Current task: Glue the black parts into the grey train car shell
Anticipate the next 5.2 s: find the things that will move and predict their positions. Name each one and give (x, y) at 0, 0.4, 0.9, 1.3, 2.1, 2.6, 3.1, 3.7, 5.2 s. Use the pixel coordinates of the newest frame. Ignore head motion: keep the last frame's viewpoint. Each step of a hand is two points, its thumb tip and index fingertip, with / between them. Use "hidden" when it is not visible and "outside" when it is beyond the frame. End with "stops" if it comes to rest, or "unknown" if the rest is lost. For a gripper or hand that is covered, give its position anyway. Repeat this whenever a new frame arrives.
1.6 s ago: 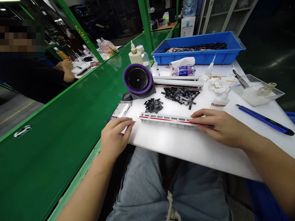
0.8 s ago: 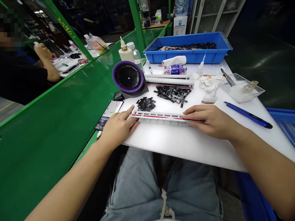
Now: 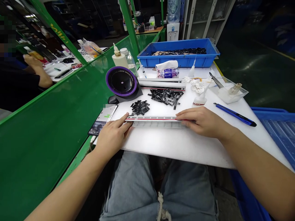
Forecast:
grey train car shell with red stripe: (159, 121) (158, 121) (159, 121) (162, 123) (158, 125) (158, 125) (158, 125) (160, 126) (162, 126)
small white glue bottle with red label: (200, 99) (200, 99) (200, 97) (200, 91) (156, 87) (153, 105) (152, 120) (147, 125) (139, 127)
left hand: (132, 128)/(131, 125) (133, 127)/(132, 125) (130, 131)/(130, 127) (134, 129)/(131, 125) (133, 129)/(131, 128) (135, 130)/(132, 128) (136, 131)/(133, 129) stops
right hand: (183, 121)/(175, 121) (183, 123)/(176, 121) (200, 99)/(206, 90) (196, 93)/(196, 88) (163, 92)/(161, 98) (153, 107)/(156, 115) (146, 123)/(154, 125) (140, 130)/(145, 131) (134, 131)/(135, 129)

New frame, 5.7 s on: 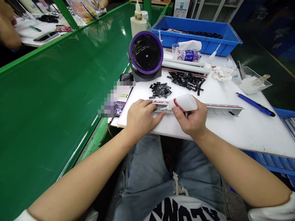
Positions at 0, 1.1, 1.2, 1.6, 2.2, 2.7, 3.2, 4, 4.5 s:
grey train car shell with red stripe: (192, 109) (193, 109) (193, 109) (193, 109) (193, 108) (193, 108) (193, 108) (191, 108) (186, 107)
small white glue bottle with red label: (183, 103) (186, 101) (185, 101) (186, 101) (188, 101) (189, 100) (192, 100) (289, 59) (232, 76)
right hand: (173, 109)/(175, 107) (173, 107)/(174, 107) (173, 107)/(174, 107) (173, 107)/(176, 109) (173, 107)/(175, 107) (174, 107)/(176, 108) (175, 108)/(177, 107) (259, 76)/(261, 68) (212, 88)/(215, 83)

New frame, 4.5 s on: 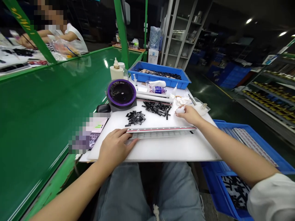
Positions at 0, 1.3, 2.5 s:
right hand: (176, 115)/(178, 111) (220, 105)/(225, 108) (217, 111)/(221, 111)

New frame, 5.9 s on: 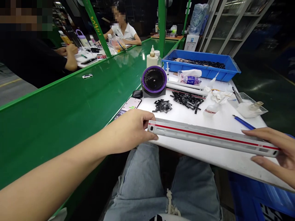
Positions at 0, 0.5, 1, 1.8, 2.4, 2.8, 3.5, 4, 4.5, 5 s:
grey train car shell with red stripe: (210, 138) (180, 127) (183, 123) (168, 123) (168, 116) (168, 115) (167, 118) stops
small white glue bottle with red label: (213, 108) (213, 108) (213, 108) (211, 106) (272, 112) (270, 110) (258, 122) (246, 123) stops
left hand: (157, 137)/(152, 134) (148, 123)/(144, 123) (166, 126)/(168, 121) (196, 133)/(201, 133) (198, 123)/(202, 124) (200, 122)/(202, 123) (198, 126)/(201, 125) stops
right hand: (244, 152)/(240, 133) (214, 140)/(210, 124) (215, 136)/(208, 123) (208, 111)/(210, 105) (280, 117)/(268, 111) (279, 110)/(262, 113) (248, 120)/(244, 121) (235, 122)/(234, 125) stops

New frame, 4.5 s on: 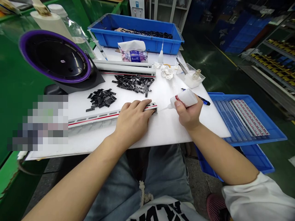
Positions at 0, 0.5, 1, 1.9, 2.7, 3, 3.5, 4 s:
small white glue bottle with red label: (184, 99) (184, 99) (184, 99) (184, 99) (196, 84) (195, 94) (188, 100) (186, 100)
right hand: (175, 101)/(177, 105) (176, 102)/(176, 104) (175, 102)/(176, 104) (176, 101)/(176, 103) (197, 86)/(191, 87) (191, 97)/(193, 102) (180, 103)/(184, 105) (178, 102)/(183, 105)

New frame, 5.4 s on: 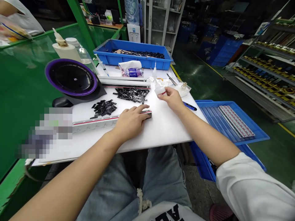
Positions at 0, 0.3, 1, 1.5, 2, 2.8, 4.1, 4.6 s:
grey train car shell with red stripe: (104, 123) (101, 121) (103, 122) (103, 123) (102, 124) (101, 122) (103, 178) (95, 178)
small white glue bottle with red label: (160, 90) (159, 97) stops
thin metal pin: hidden hidden (185, 81) (160, 116) (155, 116) (188, 80) hidden hidden
left hand: (146, 118)/(150, 118) (146, 116)/(150, 116) (145, 120)/(150, 118) (144, 119)/(150, 118) (144, 119)/(150, 119) (144, 118)/(149, 119) (87, 138)/(106, 117) (79, 146)/(102, 125)
right hand: (158, 96)/(159, 92) (156, 103)/(158, 98) (186, 78)/(188, 81) (168, 109)/(170, 113) (161, 111)/(162, 114) (191, 74)/(191, 77) (180, 93)/(179, 91) (179, 94)/(178, 92)

